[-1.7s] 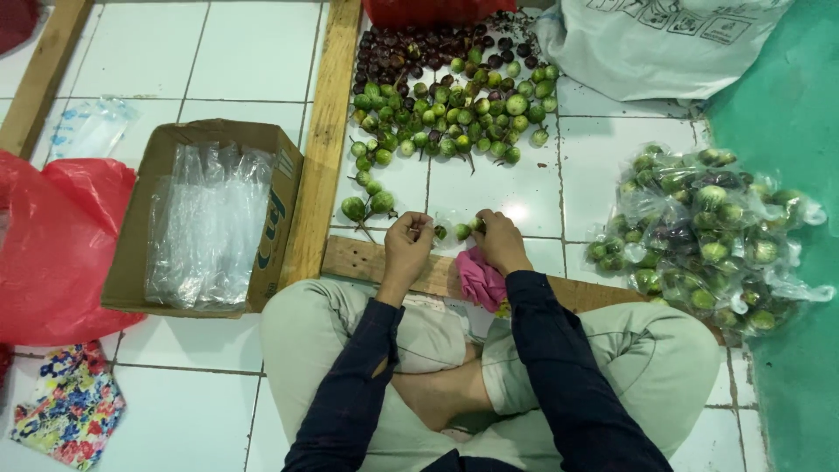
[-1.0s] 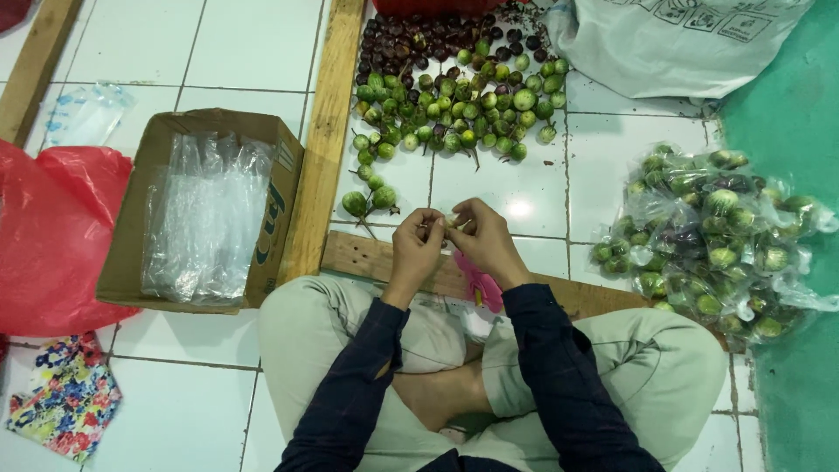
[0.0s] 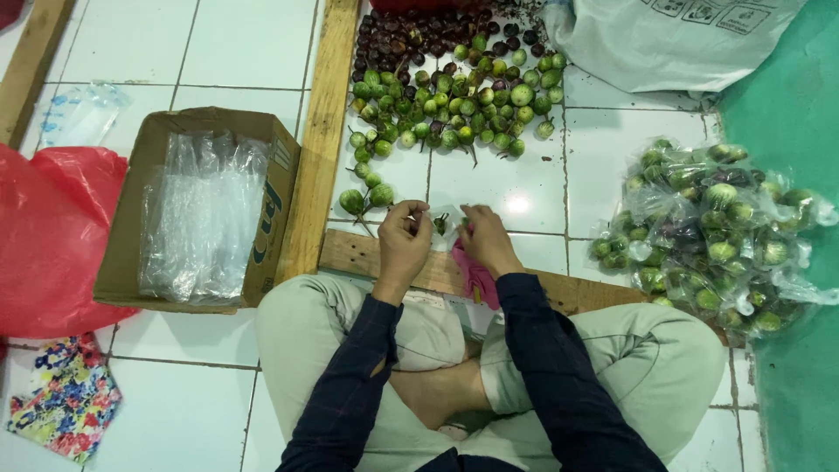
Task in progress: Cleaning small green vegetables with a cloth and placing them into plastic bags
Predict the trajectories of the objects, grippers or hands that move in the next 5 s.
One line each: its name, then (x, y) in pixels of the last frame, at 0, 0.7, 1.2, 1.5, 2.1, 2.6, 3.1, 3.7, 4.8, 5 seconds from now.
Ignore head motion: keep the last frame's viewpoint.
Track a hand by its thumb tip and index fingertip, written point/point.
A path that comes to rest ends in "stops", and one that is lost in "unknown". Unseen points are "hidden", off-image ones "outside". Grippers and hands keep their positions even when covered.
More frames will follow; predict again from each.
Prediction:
pale green round eggplant: (465, 223) (471, 188) (440, 213) (445, 211) (442, 215) hidden hidden hidden hidden hidden
left hand: (424, 218)/(426, 210) (422, 214)/(424, 210) (425, 208)/(430, 209) (428, 209)/(433, 209) (430, 211)/(434, 210) (435, 208)/(439, 207) (429, 205)/(436, 210) (433, 211)/(436, 215) (433, 203)/(439, 211) (425, 202)/(430, 210)
right hand: (463, 228)/(461, 207) (471, 193)/(464, 181) (431, 219)/(435, 217) (437, 214)/(454, 222) (448, 210)/(453, 214) (453, 221)/(450, 208) (459, 206)/(452, 196) (452, 222)/(450, 212) (467, 212)/(457, 203) (457, 205)/(448, 196)

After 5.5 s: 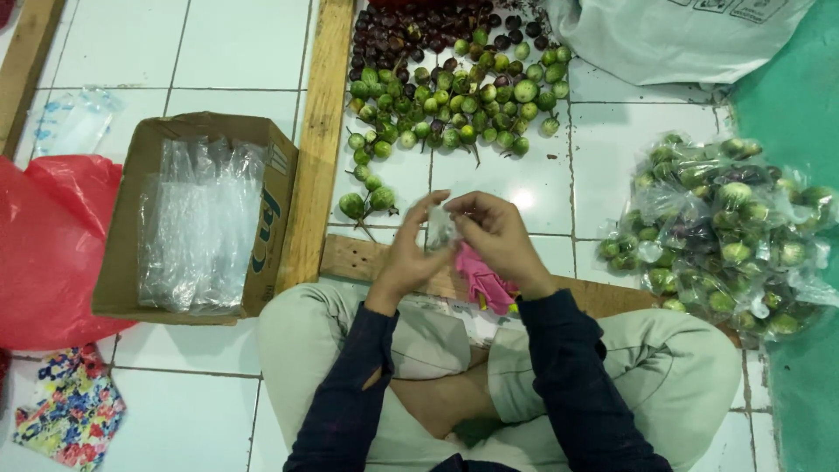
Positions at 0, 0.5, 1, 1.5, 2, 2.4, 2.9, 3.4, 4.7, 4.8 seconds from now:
small clear plastic bag of eggplants: (440, 229) (453, 250) (395, 285) (394, 282) (423, 236) (443, 276) (453, 240) (601, 269) outside outside
left hand: (458, 244)/(448, 192) (447, 252)/(453, 260) (434, 251)/(430, 272) (423, 244)/(419, 268) (418, 247)/(422, 250) (443, 240)/(443, 255) (429, 227)/(426, 209) (542, 249)/(543, 237) (792, 205)/(784, 195) (786, 209)/(784, 192)
right hand: (457, 221)/(444, 207) (465, 241)/(449, 192) (443, 262)/(438, 276) (430, 236)/(435, 257) (443, 231)/(437, 232) (438, 240)/(438, 237) (444, 255)/(434, 230) (589, 232)/(584, 218) (831, 220)/outside outside

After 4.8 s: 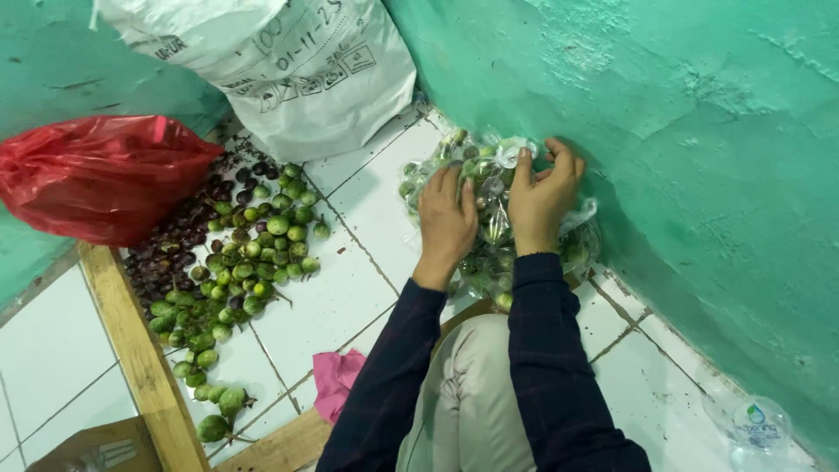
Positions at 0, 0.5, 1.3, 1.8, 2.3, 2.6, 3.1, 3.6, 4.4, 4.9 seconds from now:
pink cloth: (336, 382) (336, 382) (319, 389) (322, 388) (323, 380) (308, 413) (307, 420) (303, 411) (259, 411) (254, 436)
small clear plastic bag of eggplants: (499, 170) (460, 190) hidden hidden hidden hidden hidden hidden hidden hidden
green eggplant with long stem: hidden hidden hidden hidden hidden hidden hidden (164, 367) (240, 439) (242, 451)
left hand: (470, 184)/(463, 169) (309, 376)/(311, 364) outside/(288, 455) (271, 454)/(271, 433) (204, 423)/(201, 416) (153, 408)/(142, 404) (152, 363)/(121, 371) (136, 373)/(136, 377) (218, 437)/(225, 438) (213, 430)/(225, 430)
right hand: (525, 153)/(546, 143) (295, 319)/(293, 287) (322, 453)/(319, 406) (325, 453)/(318, 406) (327, 405)/(324, 392) (305, 450)/(301, 432) (288, 461)/(289, 434) (273, 418)/(278, 415) (215, 426)/(236, 425) (193, 464)/(227, 443)

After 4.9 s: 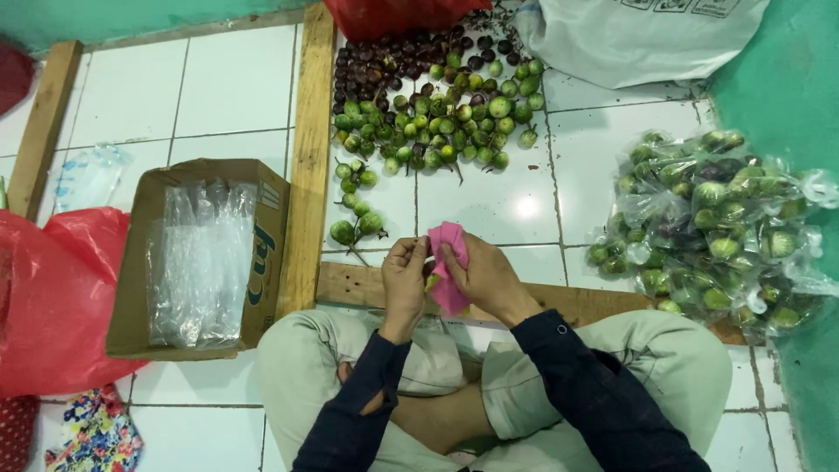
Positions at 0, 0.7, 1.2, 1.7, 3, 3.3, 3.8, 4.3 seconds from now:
pink cloth: (447, 264) (467, 236) (456, 258) (455, 257) (451, 243) (454, 242) stops
green eggplant with long stem: (431, 267) (441, 240) (443, 260) (439, 272) (440, 248) stops
left hand: (422, 239)/(427, 245) (425, 233)/(440, 238) (453, 242)/(454, 250) (464, 279)/(459, 270) (440, 251)/(438, 230) (438, 250)/(439, 229) (439, 246)/(443, 234) (441, 250)/(445, 236)
right hand: (438, 251)/(448, 255) (459, 225)/(459, 238) (449, 238)/(456, 248) (441, 267)/(460, 260) (434, 246)/(440, 249) (443, 238)/(446, 242) (456, 234)/(456, 243) (438, 237)/(446, 242)

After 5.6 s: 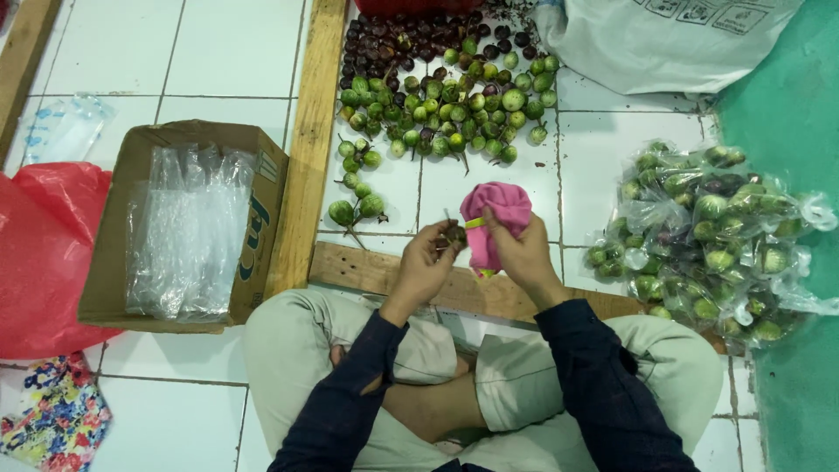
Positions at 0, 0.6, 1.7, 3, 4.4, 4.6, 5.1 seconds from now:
pink cloth: (494, 222) (483, 224) (477, 228) (481, 233) (459, 246) (461, 247) (454, 242)
green eggplant with long stem: (452, 237) (453, 221) (445, 243) (435, 279) stops
left hand: (457, 245)/(458, 225) (447, 229)/(452, 208) (444, 240)/(439, 233) (477, 188)/(468, 172) (439, 244)/(440, 222) (434, 239)/(440, 234) (436, 237)/(440, 244)
right hand: (478, 216)/(479, 214) (485, 213)/(470, 225) (476, 234)/(471, 229) (480, 248)/(488, 237) (449, 243)/(444, 240) (457, 239)/(455, 246) (444, 244)/(447, 232)

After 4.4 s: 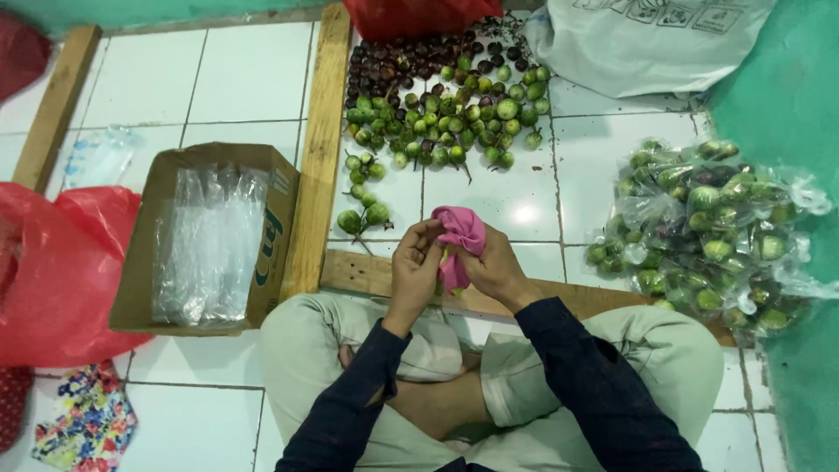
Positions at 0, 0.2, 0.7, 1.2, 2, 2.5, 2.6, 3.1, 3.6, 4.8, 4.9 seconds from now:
pink cloth: (459, 240) (461, 242) (454, 236) (476, 216) (464, 224) (470, 216) (456, 229) (475, 214) (463, 232) (461, 238) (467, 237)
round green eggplant with stem: (447, 243) (447, 244) (450, 235) (453, 225) (447, 237) (450, 219) (449, 222) (445, 234) (443, 243) hidden hidden
left hand: (441, 241)/(442, 220) (437, 237)/(443, 232) (439, 236)/(443, 242) (436, 233)/(443, 240) (445, 238)/(448, 246) (434, 229)/(437, 238) (436, 238)/(438, 246) (440, 233)/(439, 241) (443, 244)/(445, 238) stops
right hand: (450, 237)/(445, 236) (457, 234)/(456, 242) (445, 238)/(448, 227) (465, 223)/(462, 224) (455, 231)/(450, 230) (467, 223)/(458, 226) (448, 228)/(441, 226) (475, 208)/(463, 207) (461, 233)/(466, 241) (445, 224)/(450, 233) (456, 217)/(454, 231)

